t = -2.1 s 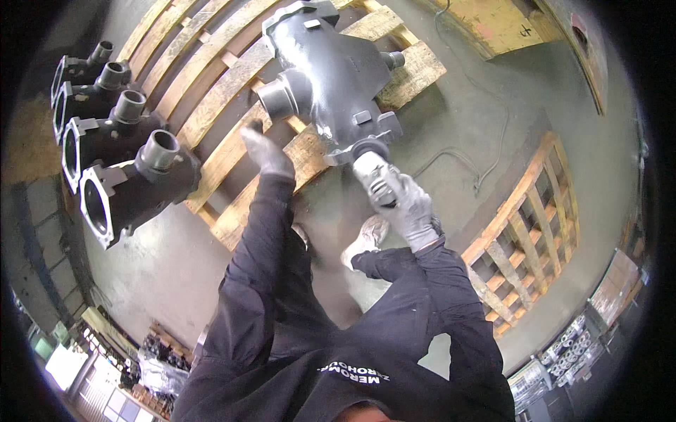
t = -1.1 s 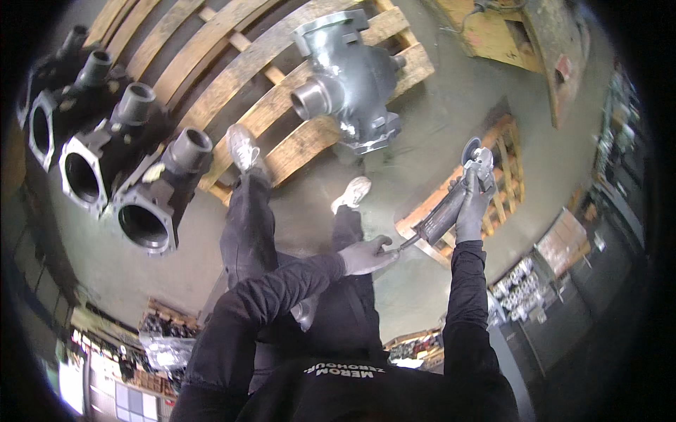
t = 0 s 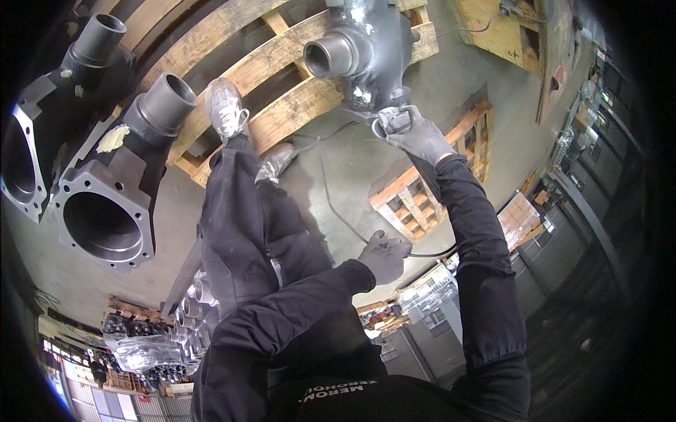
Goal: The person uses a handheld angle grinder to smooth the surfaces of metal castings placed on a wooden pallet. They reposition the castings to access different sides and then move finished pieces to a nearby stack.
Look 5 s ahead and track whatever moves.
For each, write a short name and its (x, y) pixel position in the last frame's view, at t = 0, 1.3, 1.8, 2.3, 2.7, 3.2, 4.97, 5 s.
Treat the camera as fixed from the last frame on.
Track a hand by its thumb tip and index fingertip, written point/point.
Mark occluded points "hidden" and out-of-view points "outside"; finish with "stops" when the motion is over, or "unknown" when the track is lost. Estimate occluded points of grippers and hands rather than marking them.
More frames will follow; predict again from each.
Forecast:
angle grinder: (410, 142) (411, 135) (420, 129) (410, 129) (410, 129) (435, 141) stops
left hand: (394, 258)/(401, 257) (402, 257)/(410, 253) (411, 253)/(418, 250) (414, 250)/(421, 248) (415, 251)/(423, 247) (408, 256)/(417, 253) (412, 253)/(422, 247) (411, 254)/(422, 247)
right hand: (391, 140)/(404, 112) (390, 131)/(406, 106) (400, 125)/(416, 100) (395, 128)/(391, 131) (393, 134)/(389, 122) (415, 132)/(435, 107) (410, 124)/(428, 100) (413, 125)/(433, 100)

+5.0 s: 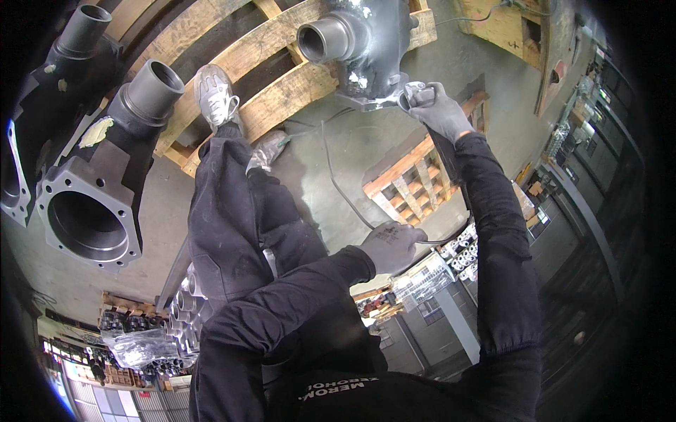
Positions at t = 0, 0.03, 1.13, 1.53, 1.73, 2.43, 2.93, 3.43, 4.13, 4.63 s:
angle grinder: (431, 124) (431, 125) (398, 136) (409, 133) (392, 133) (409, 126) (410, 111) (430, 118) (444, 134) (528, 139)
left hand: (409, 245)/(420, 238) (409, 245)/(419, 238) (378, 261)/(383, 246) (378, 262)/(380, 250) (380, 259)/(380, 248) (404, 258)/(415, 252) (413, 249)/(433, 237) (414, 249)/(429, 236) (414, 242)/(429, 233) (426, 181)/(432, 174)
right hand: (408, 110)/(427, 87) (411, 112)/(431, 87) (381, 137)/(411, 115) (392, 134)/(423, 118) (375, 138)/(402, 118) (388, 125)/(401, 97) (389, 116)/(394, 87) (410, 114)/(420, 90) (432, 135)/(449, 99) (518, 150)/(537, 121)

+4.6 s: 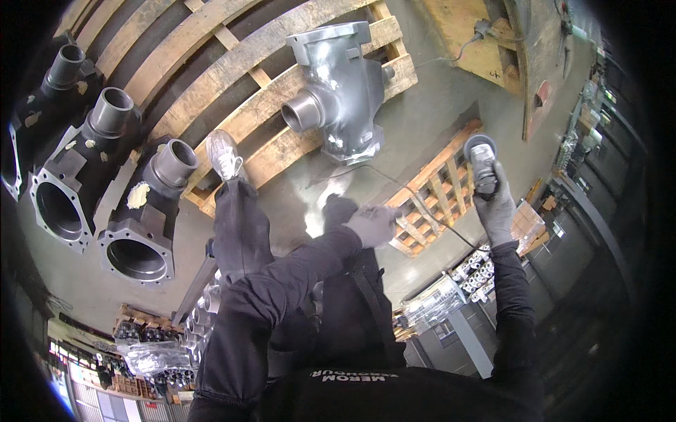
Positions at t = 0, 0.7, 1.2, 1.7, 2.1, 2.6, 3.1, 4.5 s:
angle grinder: (486, 181) (527, 147) (550, 97) (539, 85) (539, 88) (547, 63) stops
gray metal casting: (341, 93) (341, 93) (341, 93) (341, 93) (341, 93) (341, 93) (341, 93) (328, 88)
left hand: (389, 225)/(398, 217) (335, 179)/(315, 162) (338, 171)/(322, 156) (339, 171)/(325, 160) (346, 168)/(325, 156) (310, 138)/(287, 144) (271, 139)/(254, 136) (277, 108)/(272, 113)
right hand: (480, 190)/(496, 162) (510, 143)/(536, 136) (542, 87)/(555, 87) (531, 78)/(545, 74) (530, 84)/(546, 79) (382, 155)/(374, 163) (509, 116)/(532, 135) (368, 131)/(335, 136)

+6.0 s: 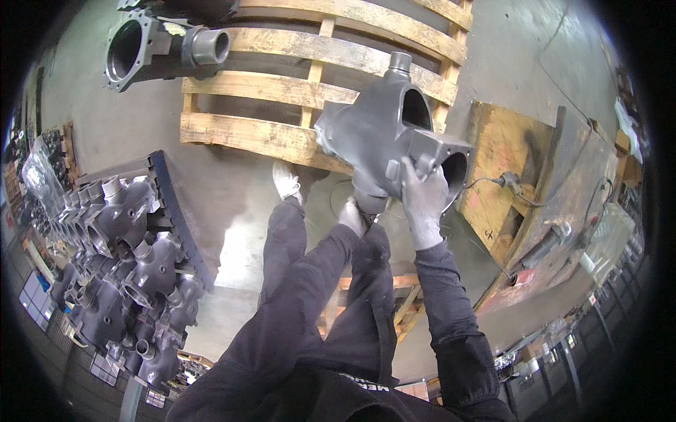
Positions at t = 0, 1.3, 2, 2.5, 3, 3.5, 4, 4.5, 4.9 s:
angle grinder: (546, 245) (546, 245) (546, 245) (546, 245) (546, 245) (546, 245) (546, 245) (548, 244) (478, 196)
gray metal casting: (386, 137) (345, 145) (345, 152) (281, 128) (260, 129) (259, 139) stops
left hand: (350, 193)/(366, 191) (343, 100)/(322, 94) (376, 155)/(361, 160) (221, 129)/(217, 119) (200, 117)/(202, 124) (205, 119)/(194, 127) (312, 219)/(309, 209) (373, 248)/(370, 238) (441, 269)/(427, 232)
right hand: (406, 160)/(414, 166) (292, 185)/(303, 160) (381, 177)/(391, 169) (355, 138)/(366, 141) (330, 134)/(332, 140) (330, 158)/(334, 157) (487, 244)/(506, 240) (546, 230)/(551, 237) (468, 226)/(471, 201)

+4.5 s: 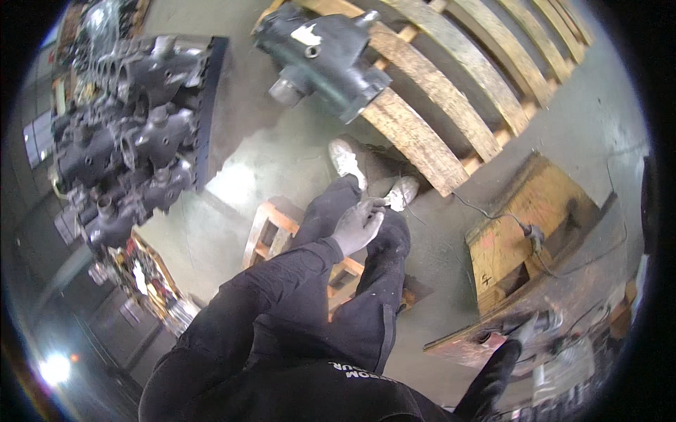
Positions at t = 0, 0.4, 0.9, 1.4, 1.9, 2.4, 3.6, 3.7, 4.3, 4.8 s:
angle grinder: (531, 325) (508, 220) (384, 89) (364, 44) (332, 27) (332, 29) (345, 19) (340, 25) (333, 27) (328, 33)
left hand: (377, 215)/(380, 204) (437, 270)/(441, 227) (389, 174)/(374, 149) (405, 112)/(390, 96) (359, 103)/(344, 85) (357, 112)/(340, 95) (366, 119)/(346, 94) stops
right hand: (538, 309)/(537, 320) (484, 244)/(498, 222) (347, 97)/(391, 50) (335, 53)/(347, 12) (314, 37)/(317, 4) (312, 37)/(319, 9) (320, 23)/outside (318, 31)/(326, 4) (312, 38)/(316, 7) (309, 44)/(308, 11)

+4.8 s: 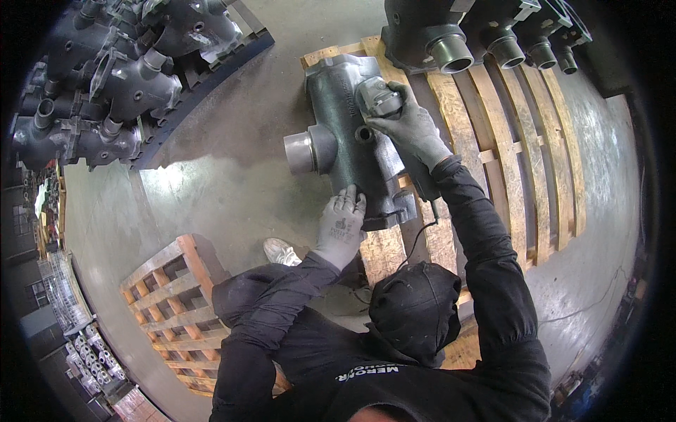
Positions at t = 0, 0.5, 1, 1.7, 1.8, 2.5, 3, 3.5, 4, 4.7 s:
angle grinder: (395, 124) (397, 130) (401, 132) (409, 140) (416, 143) (412, 145) (411, 150) (413, 142) (404, 136) (413, 129)
right hand: (370, 121)/(392, 86) (373, 129)/(394, 90) (379, 136)/(395, 94) (392, 147)/(407, 105) (397, 141)/(420, 106) (392, 143)/(415, 108) (391, 144)/(414, 110) (391, 135)/(416, 107) (379, 132)/(403, 98) (389, 115)/(416, 95)

